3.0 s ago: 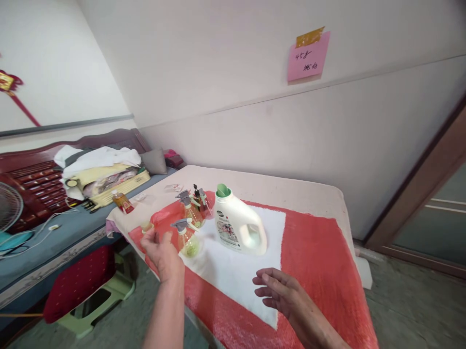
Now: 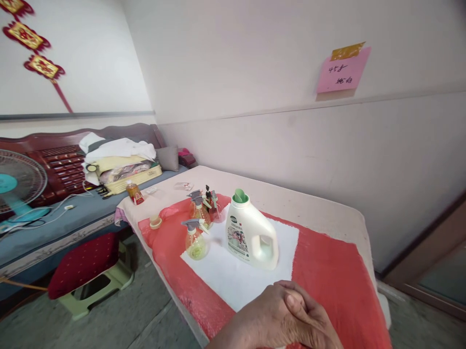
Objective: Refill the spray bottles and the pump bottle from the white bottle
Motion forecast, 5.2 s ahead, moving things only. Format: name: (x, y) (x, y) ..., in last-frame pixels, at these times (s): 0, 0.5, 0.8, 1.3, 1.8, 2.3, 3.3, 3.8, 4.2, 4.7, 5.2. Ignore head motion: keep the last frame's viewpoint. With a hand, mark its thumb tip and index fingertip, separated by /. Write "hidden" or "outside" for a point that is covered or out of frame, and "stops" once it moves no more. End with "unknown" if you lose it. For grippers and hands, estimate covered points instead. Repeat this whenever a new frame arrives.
left hand: outside/(313, 338) (329, 335)/(319, 320) (334, 333)/(316, 324) (333, 335)/(316, 323) (331, 334)/(313, 327) (326, 318)/(311, 320) (324, 313)/(316, 317) (320, 310)/(313, 319) (318, 312)/(313, 319) (317, 312)/(311, 317) (314, 304)/(301, 306)
right hand: (286, 290)/(275, 289) (289, 287)/(284, 307) (289, 288)/(290, 308) (292, 287)/(289, 308) (292, 286)/(277, 293) (283, 293)/(282, 306) (280, 293)/(286, 307) (282, 291)/(288, 310) (282, 291)/(286, 305) (285, 293)/(287, 307) (283, 283)/(280, 294)

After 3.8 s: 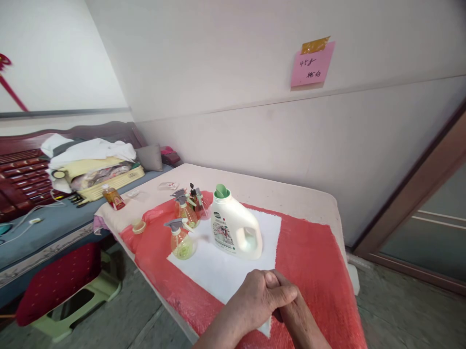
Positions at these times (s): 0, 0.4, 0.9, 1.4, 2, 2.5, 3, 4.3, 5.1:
left hand: (295, 292)/(289, 300) (293, 294)/(290, 301) (293, 294)/(288, 299) (290, 287)/(280, 290) (277, 278)/(270, 280) (276, 278)/(270, 281) (276, 278)/(270, 281) (285, 324)/(296, 311) (251, 271)/(247, 268)
right hand: (263, 279)/(269, 296) (262, 279)/(268, 292) (266, 281)/(268, 293) (263, 272)/(262, 282) (267, 281)/(264, 286) (266, 282)/(265, 289) (266, 282)/(264, 289) (261, 335)/(261, 315) (246, 309)/(249, 268)

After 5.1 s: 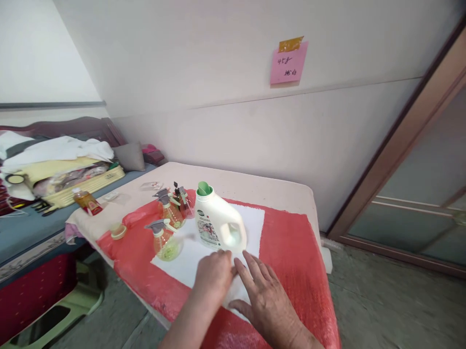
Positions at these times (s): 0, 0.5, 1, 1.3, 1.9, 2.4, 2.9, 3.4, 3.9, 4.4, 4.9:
left hand: (235, 265)/(231, 263) (226, 253)/(222, 250) (311, 344)/(307, 306) (275, 280)/(281, 284) (253, 266)/(252, 268) (263, 308)/(267, 293) (257, 288)/(267, 283) (248, 257)/(241, 277) (218, 232)/(224, 269) (217, 231)/(223, 268) (151, 222)/(154, 230)
right hand: (230, 303)/(233, 263) (240, 285)/(242, 254) outside (244, 303)/(242, 303) (250, 258)/(239, 268) (239, 311)/(235, 300) (235, 277)/(252, 299) (266, 250)/(259, 275) (275, 246)/(277, 282) (271, 247)/(276, 283) (267, 250)/(267, 281)

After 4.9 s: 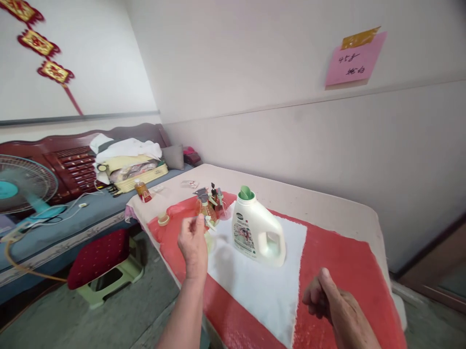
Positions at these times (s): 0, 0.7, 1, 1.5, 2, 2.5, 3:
clear yellow-green spray bottle body: (208, 242) (221, 242) (284, 303) (278, 285) (276, 297) (277, 284) (251, 277)
grey trigger spray head with tube: (205, 221) (201, 216) (261, 240) (238, 233) (247, 236) (183, 219) (181, 210)
left hand: (200, 215)/(200, 222) (212, 220)/(209, 218) (275, 261)/(276, 250) (255, 239)/(257, 240) (265, 245)/(266, 251) (198, 216)/(193, 221) (190, 216)/(188, 219)
right hand: (320, 271)/(317, 306) (302, 274)/(296, 302) (298, 279)/(270, 285) (272, 304)/(292, 274) (278, 316)/(276, 272) (275, 300)/(281, 270) (247, 290)/(260, 264)

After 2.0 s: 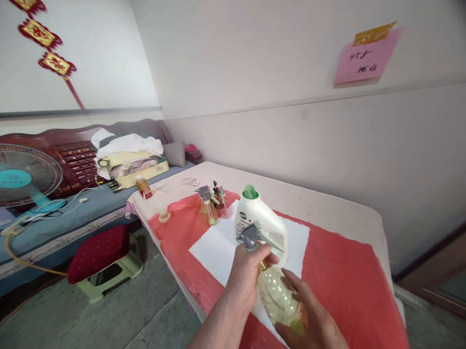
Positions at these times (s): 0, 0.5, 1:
clear yellow-green spray bottle body: (280, 299) (280, 286) (252, 277)
grey trigger spray head with tube: (252, 237) (185, 217) (181, 208)
left hand: (271, 246)/(271, 253) (201, 215)/(195, 220) (193, 214)/(191, 217)
right hand: (281, 318)/(280, 273) (278, 301)/(285, 271) (249, 290)/(262, 265)

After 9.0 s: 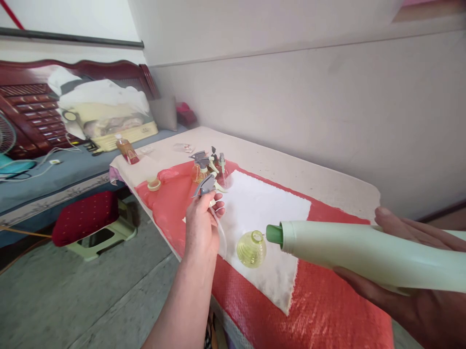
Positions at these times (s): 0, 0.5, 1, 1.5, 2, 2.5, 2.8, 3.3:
white detergent jug with green spout: hidden hidden (316, 206) (271, 187) stops
clear yellow-green spray bottle body: (251, 249) (251, 249) (251, 249) (251, 249) (251, 249) (275, 248) (285, 249) (303, 282)
grey trigger spray head with tube: (208, 185) (208, 185) (199, 183) (198, 183) (210, 174) (247, 190) (263, 197) (275, 197)
left hand: (214, 191)/(214, 191) (216, 191)/(214, 192) (206, 188)/(206, 189) (206, 188)/(206, 188) (214, 184)/(219, 185) (258, 198)/(258, 197) (274, 208)/(275, 208) (276, 206)/(280, 212)

